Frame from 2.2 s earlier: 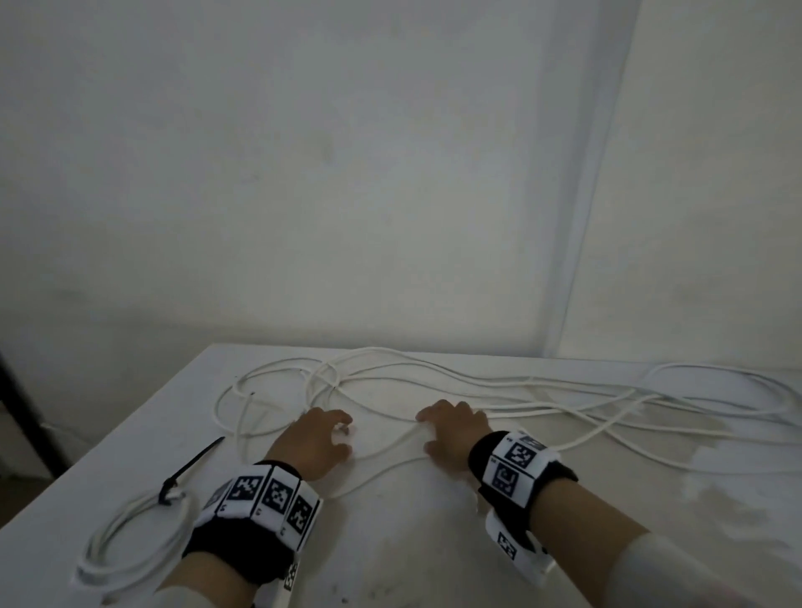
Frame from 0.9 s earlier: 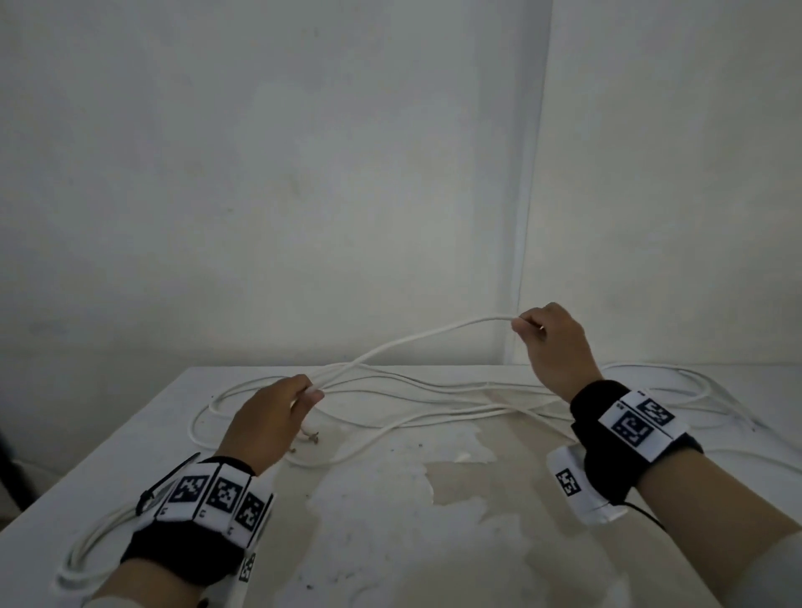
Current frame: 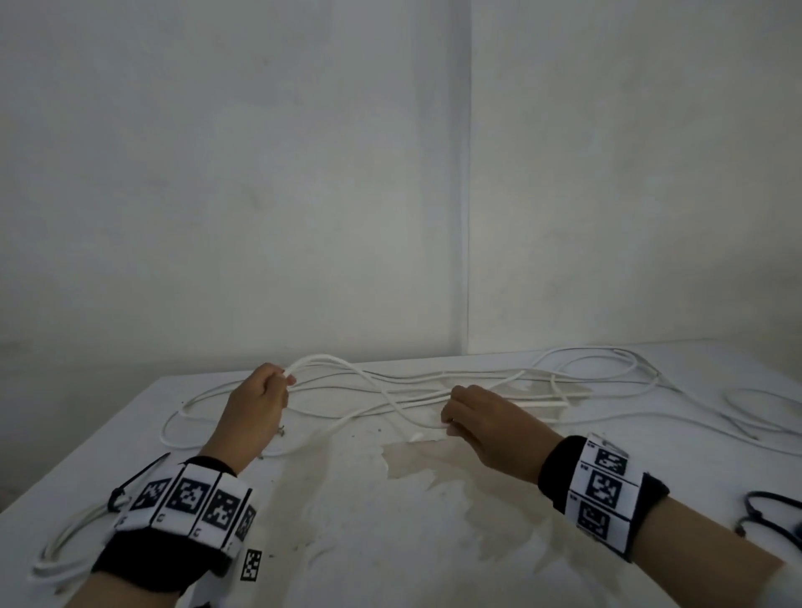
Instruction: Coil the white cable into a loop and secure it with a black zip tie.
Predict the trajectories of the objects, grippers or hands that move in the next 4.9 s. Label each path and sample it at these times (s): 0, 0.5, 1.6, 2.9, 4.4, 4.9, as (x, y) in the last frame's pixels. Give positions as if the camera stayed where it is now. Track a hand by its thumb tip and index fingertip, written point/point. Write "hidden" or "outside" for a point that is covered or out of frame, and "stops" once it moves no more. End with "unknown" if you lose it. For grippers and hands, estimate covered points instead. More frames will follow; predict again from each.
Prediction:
white cable: (370, 382) (382, 460) (385, 439) (402, 436) (418, 432) (420, 436)
left hand: (277, 371)/(297, 384) (336, 387)/(351, 409) (369, 382)/(385, 404) (395, 386)/(399, 395) (402, 405)/(388, 411) (404, 411)/(400, 417)
right hand: (445, 422)/(450, 427) (401, 412)/(410, 423) (426, 369)/(421, 380) (410, 381)/(408, 409) (426, 378)/(438, 404) (429, 386)/(438, 408)

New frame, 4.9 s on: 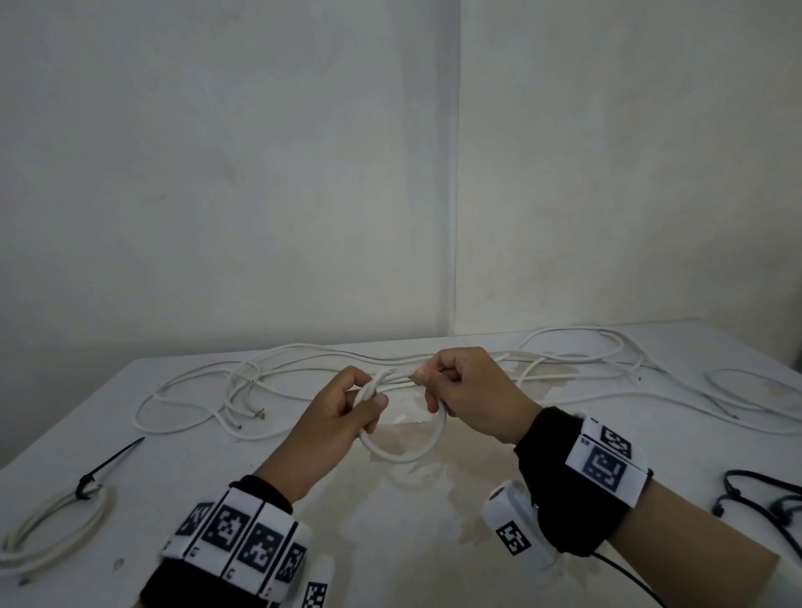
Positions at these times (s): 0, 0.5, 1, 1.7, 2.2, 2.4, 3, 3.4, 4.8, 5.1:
white cable: (401, 420) (407, 423) (408, 402) (323, 383) (328, 361) (329, 366) (381, 432) (389, 441) (300, 353) (339, 364)
left hand: (385, 394)/(381, 400) (370, 382)/(383, 422) (367, 366)/(386, 391) (274, 353)/(290, 373) (275, 336)/(294, 353) (293, 343)/(312, 363) (369, 382)/(381, 417) (375, 379)/(394, 415) (257, 334)/(267, 341) (315, 343)/(333, 353)
right hand: (411, 368)/(421, 391) (417, 369)/(426, 391) (420, 356)/(425, 375) (471, 354)/(475, 359) (411, 407)/(406, 408) (392, 411)/(386, 418) (376, 388)/(382, 383) (381, 381)/(384, 388) (420, 439)/(390, 391) (420, 460)/(398, 462)

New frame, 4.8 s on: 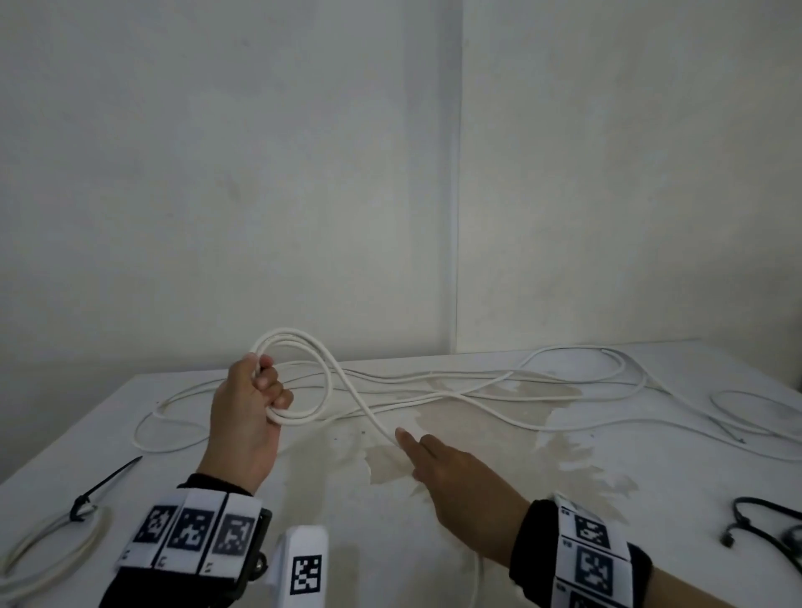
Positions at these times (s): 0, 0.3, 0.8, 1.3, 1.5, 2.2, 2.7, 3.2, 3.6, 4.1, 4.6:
white cable: (301, 374) (340, 385) (400, 467) (398, 449) (394, 443) (378, 420) (391, 424) (385, 416) (398, 425) (362, 421) (402, 420)
left hand: (259, 354)/(268, 361) (316, 364)/(334, 374) (389, 421)/(394, 451) (378, 390)/(393, 427) (367, 384)/(385, 417) (343, 374)/(361, 403) (359, 382)/(377, 412) (352, 373)/(373, 403) (368, 389)/(384, 421) (324, 374)/(344, 401) (356, 409)/(384, 437)
right hand: (421, 462)/(391, 412) (421, 484)/(399, 486) (390, 424)/(407, 420) (423, 374)/(406, 371) (424, 384)/(401, 381) (408, 396)/(395, 411) (411, 408)/(404, 407) (390, 453)/(391, 410) (404, 462)/(404, 415) (407, 475)/(407, 416) (414, 393)/(403, 378)

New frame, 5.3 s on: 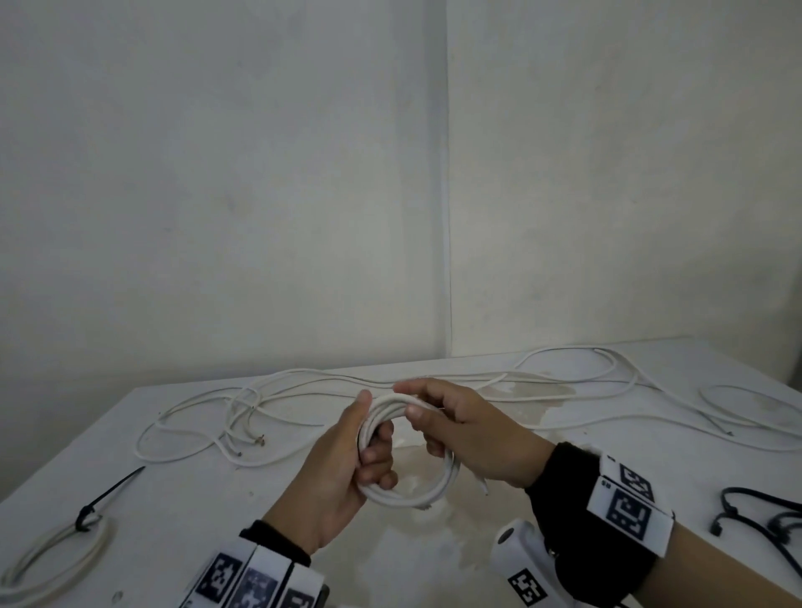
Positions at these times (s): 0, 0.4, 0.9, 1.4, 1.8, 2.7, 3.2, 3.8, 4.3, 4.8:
white cable: (407, 451) (416, 439) (422, 449) (436, 467) (435, 455) (490, 465) (580, 490) (596, 488) (524, 465) (468, 456)
black zip tie: (767, 537) (767, 537) (767, 537) (767, 537) (767, 537) (767, 537) (767, 537) outside (623, 458) (498, 434)
left hand: (371, 383)/(392, 433) (376, 400)/(409, 434) (386, 389)/(386, 435) (435, 412)/(438, 441) (421, 403)/(412, 441) (468, 410)/(466, 440) (557, 429)/(550, 454) (570, 431)/(568, 453) (498, 411)/(493, 435) (449, 408)/(438, 384)
right hand: (401, 404)/(386, 388) (432, 379)/(409, 390) (436, 376)/(416, 405) (433, 385)/(420, 412) (444, 381)/(426, 414) (494, 392)/(470, 411) (664, 463)/(663, 452) (760, 534)/(755, 520) (574, 463)/(571, 461) (483, 447)/(503, 435)

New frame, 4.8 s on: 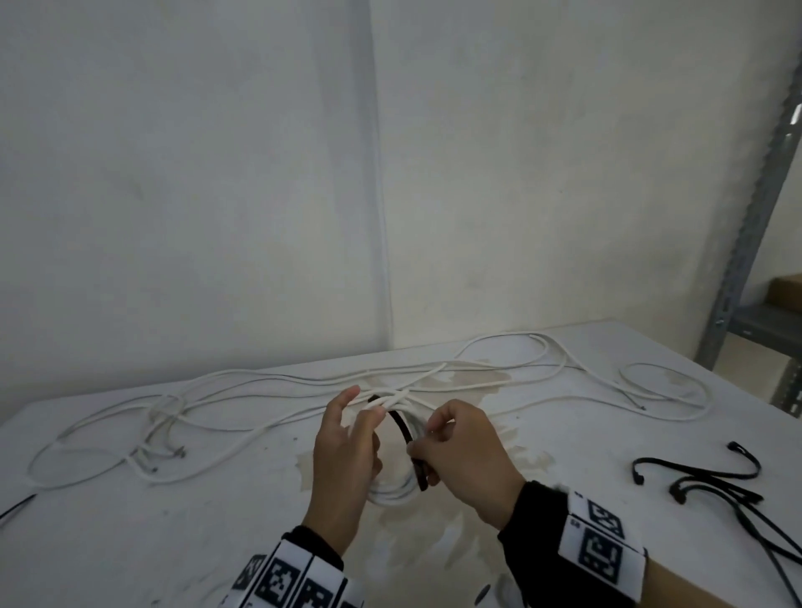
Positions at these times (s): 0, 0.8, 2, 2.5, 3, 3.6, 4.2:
white cable: (395, 454) (377, 469) (373, 477) (375, 481) (378, 496) (372, 484) (360, 478)
black zip tie: (406, 435) (343, 411) (350, 424) (351, 428) (355, 431) (355, 431) (345, 422)
left hand: (374, 406)/(364, 381) (358, 407)/(364, 410) (341, 404)/(357, 429) (343, 410)/(364, 431) (352, 417)/(362, 447) (345, 405)/(371, 405) (346, 405)/(361, 408)
right hand: (410, 444)/(428, 430) (371, 427)/(357, 423) (363, 427)/(378, 448) (358, 430)/(379, 450) (357, 422)/(373, 443) (367, 433)/(369, 445) (386, 407)/(393, 416)

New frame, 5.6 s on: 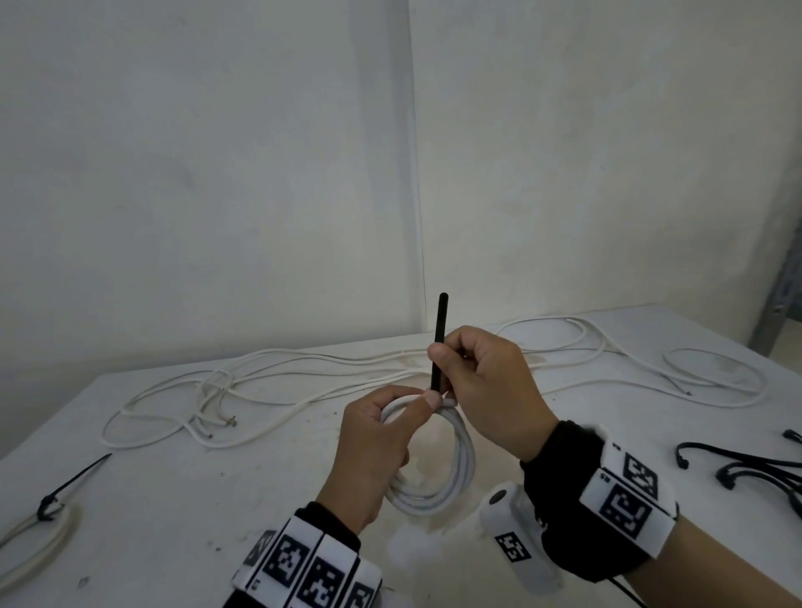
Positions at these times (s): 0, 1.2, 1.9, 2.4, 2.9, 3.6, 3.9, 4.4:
white cable: (429, 459) (378, 428) (231, 484) (101, 519) (80, 538) (34, 552) stops
black zip tie: (440, 341) (376, 337) (228, 404) (108, 448) (92, 475) (88, 473) stops
left hand: (431, 392)/(440, 401) (348, 391)/(365, 379) (191, 467)/(191, 446) (55, 502)/(56, 491) (40, 520)/(38, 521) (150, 434)/(147, 425) (223, 428)/(226, 412) (246, 428)/(249, 426)
right hand: (429, 342)/(440, 366) (399, 368)/(382, 400) (221, 452)/(249, 400) (195, 433)/(227, 399) (242, 413)/(264, 394) (303, 415)/(308, 391) (303, 418)/(304, 393) (321, 409)/(315, 402)

